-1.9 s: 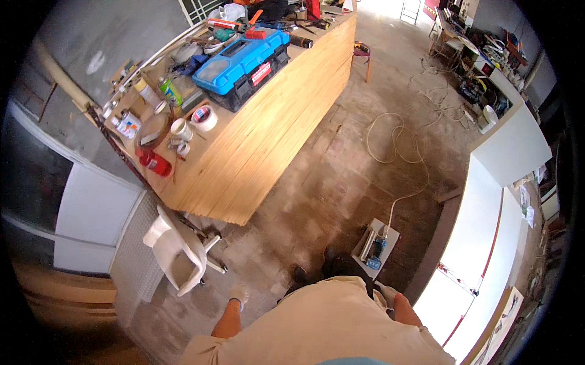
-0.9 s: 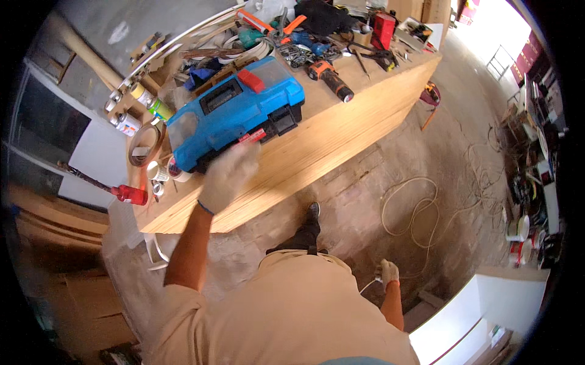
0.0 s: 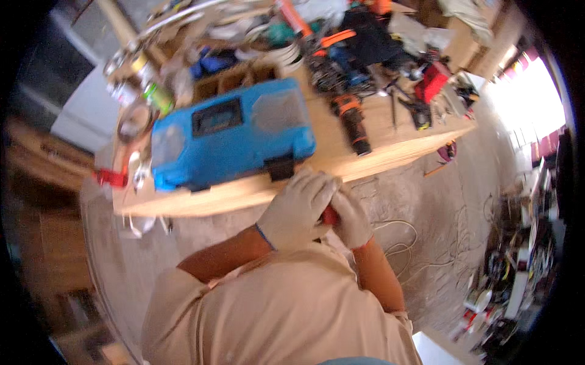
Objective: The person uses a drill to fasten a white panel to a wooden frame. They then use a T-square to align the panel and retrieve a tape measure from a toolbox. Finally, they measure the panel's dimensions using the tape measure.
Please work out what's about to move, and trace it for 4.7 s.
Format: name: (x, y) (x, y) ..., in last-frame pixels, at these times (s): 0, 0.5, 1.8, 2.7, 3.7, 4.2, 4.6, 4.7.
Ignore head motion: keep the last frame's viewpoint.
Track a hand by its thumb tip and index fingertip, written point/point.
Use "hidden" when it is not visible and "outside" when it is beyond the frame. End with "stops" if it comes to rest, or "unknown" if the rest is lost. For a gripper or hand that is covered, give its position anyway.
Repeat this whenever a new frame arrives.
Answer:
small red box: (328, 215) (334, 167) (236, 133) (317, 138) (317, 142) (268, 138) (232, 143) hidden
black toolbox with blue lid: (233, 135) (234, 137) (203, 115) (219, 105) stops
black tool tray with small tools: hidden hidden (239, 136) (239, 136) (237, 137) (223, 98) (228, 111) (231, 124)
left hand: (327, 226)/(334, 186) (185, 182)/(153, 172) (139, 103)/(119, 92) (201, 95)/(188, 81) (236, 136)/(233, 122) (203, 102)/(201, 88) (216, 115)/(220, 98) (220, 127)/(229, 107)
right hand: (332, 201)/(325, 187) (319, 163)/(319, 154) (239, 134)/(229, 120) (306, 146)/(312, 126) (309, 151)/(312, 130) (264, 152)/(262, 130) (272, 150)/(270, 132) (303, 150)/(300, 138)

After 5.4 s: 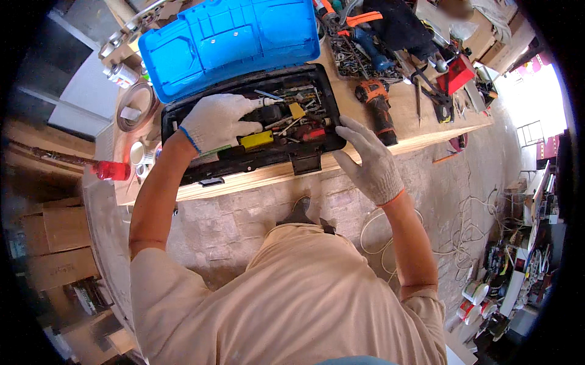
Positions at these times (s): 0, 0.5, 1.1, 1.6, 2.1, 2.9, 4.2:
black toolbox with blue lid: (243, 88) (246, 78) (250, 90) (269, 118) stops
left hand: (247, 133)/(261, 111) (188, 15)/(174, 2) (179, 60)/(167, 38) (242, 123)/(230, 90) (232, 127)/(224, 95) (409, 220)/(408, 210) (443, 289)/(439, 293)
right hand: (339, 154)/(343, 128) (352, 167)/(354, 147) (384, 203)/(385, 194) (373, 204)/(374, 197) (378, 205)/(376, 203) (374, 285)/(369, 288) (358, 332)/(359, 327)

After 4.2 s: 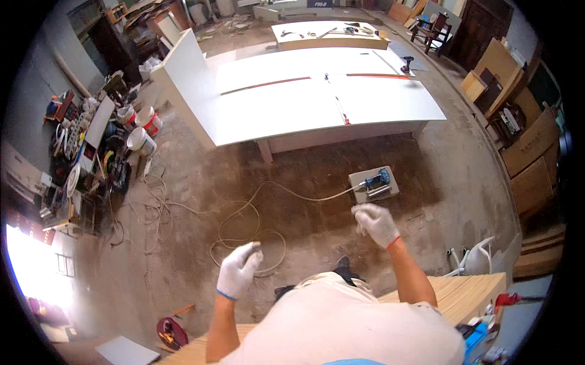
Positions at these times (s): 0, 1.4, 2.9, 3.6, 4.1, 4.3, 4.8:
left hand: (258, 256)/(256, 246) (463, 136)/(462, 132) (530, 122)/(537, 129) (514, 82)/(517, 85) (494, 55)/(496, 56) (486, 46)/(488, 46) (446, 53)/(445, 56)
right hand: (364, 218)/(358, 220) (466, 205)/(477, 211) (461, 246)/(459, 251) (481, 187)/(480, 191) (497, 138)/(497, 138) (488, 140)/(489, 141) (471, 91)/(471, 92)

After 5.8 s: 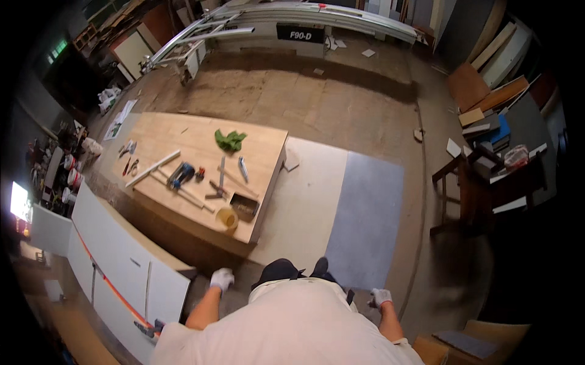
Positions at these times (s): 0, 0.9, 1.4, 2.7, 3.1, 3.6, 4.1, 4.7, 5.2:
red-orange tape measure: (322, 6) (322, 6) (322, 6) (318, 7) (319, 22) (309, 55) (292, 97) (317, 220) outside
left hand: (233, 282)/(232, 279) (288, 96)/(285, 95) (314, 109)/(313, 114) (363, 69)/(363, 73) (332, 31)/(329, 35) outside (331, 67)/(326, 75) (316, 211)/(312, 242) outside
right hand: (367, 302)/(371, 298) (395, 150)/(396, 151) (372, 65)/(375, 70) (315, 12)/(315, 12) (313, 27)/(314, 28) (305, 63)/(306, 64) (293, 108)/(293, 111) (311, 226)/(308, 238) outside

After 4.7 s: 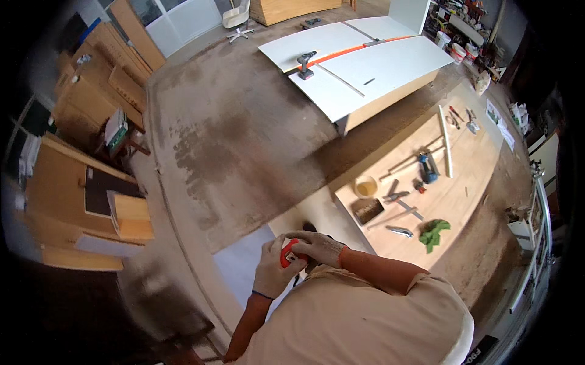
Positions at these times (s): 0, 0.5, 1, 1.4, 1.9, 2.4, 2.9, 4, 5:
red-orange tape measure: (292, 254) (198, 131) (195, 62) (199, 39) (220, 16) (252, 2) outside (328, 24) (355, 25)
left hand: (304, 261)/(283, 237) (204, 138)/(200, 136) (197, 65)/(202, 68) (201, 50)/(201, 56) (224, 15)/(223, 18) (253, 1)/(254, 3) outside outside (371, 27)/(370, 28)
right hand: (295, 246)/(291, 237) (202, 131)/(206, 144) (201, 61)/(205, 66) (220, 22)/(220, 27) (223, 15)/(230, 17) (249, 1)/(256, 2) (285, 2)/(288, 4) (328, 26)/(327, 29) (354, 29)/(353, 32)

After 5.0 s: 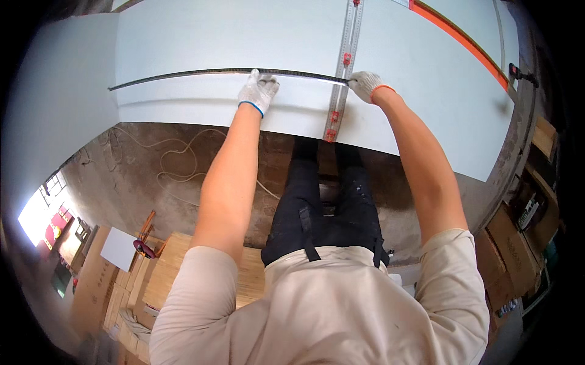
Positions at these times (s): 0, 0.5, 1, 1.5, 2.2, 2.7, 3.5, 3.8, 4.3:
red-orange tape measure: (355, 83) (408, 92) (410, 104) (407, 106) (403, 109) (408, 102) (411, 111) stops
metal T-square with red stops: (346, 59) (346, 59) (346, 59) (346, 59) (336, 55) (325, 58) (328, 58) (326, 58) (332, 56)
left hand: (253, 70)/(261, 72) (249, 66)/(251, 68) (249, 71)/(251, 77) (309, 39)/(303, 37) outside outside outside outside (291, 55)/(282, 40)
right hand: (352, 83)/(351, 84) (405, 93)/(404, 90) (408, 103)/(407, 104) (407, 104)/(409, 107) (406, 106)/(405, 112) (407, 102)/(407, 103) (410, 110)/(411, 110) stops

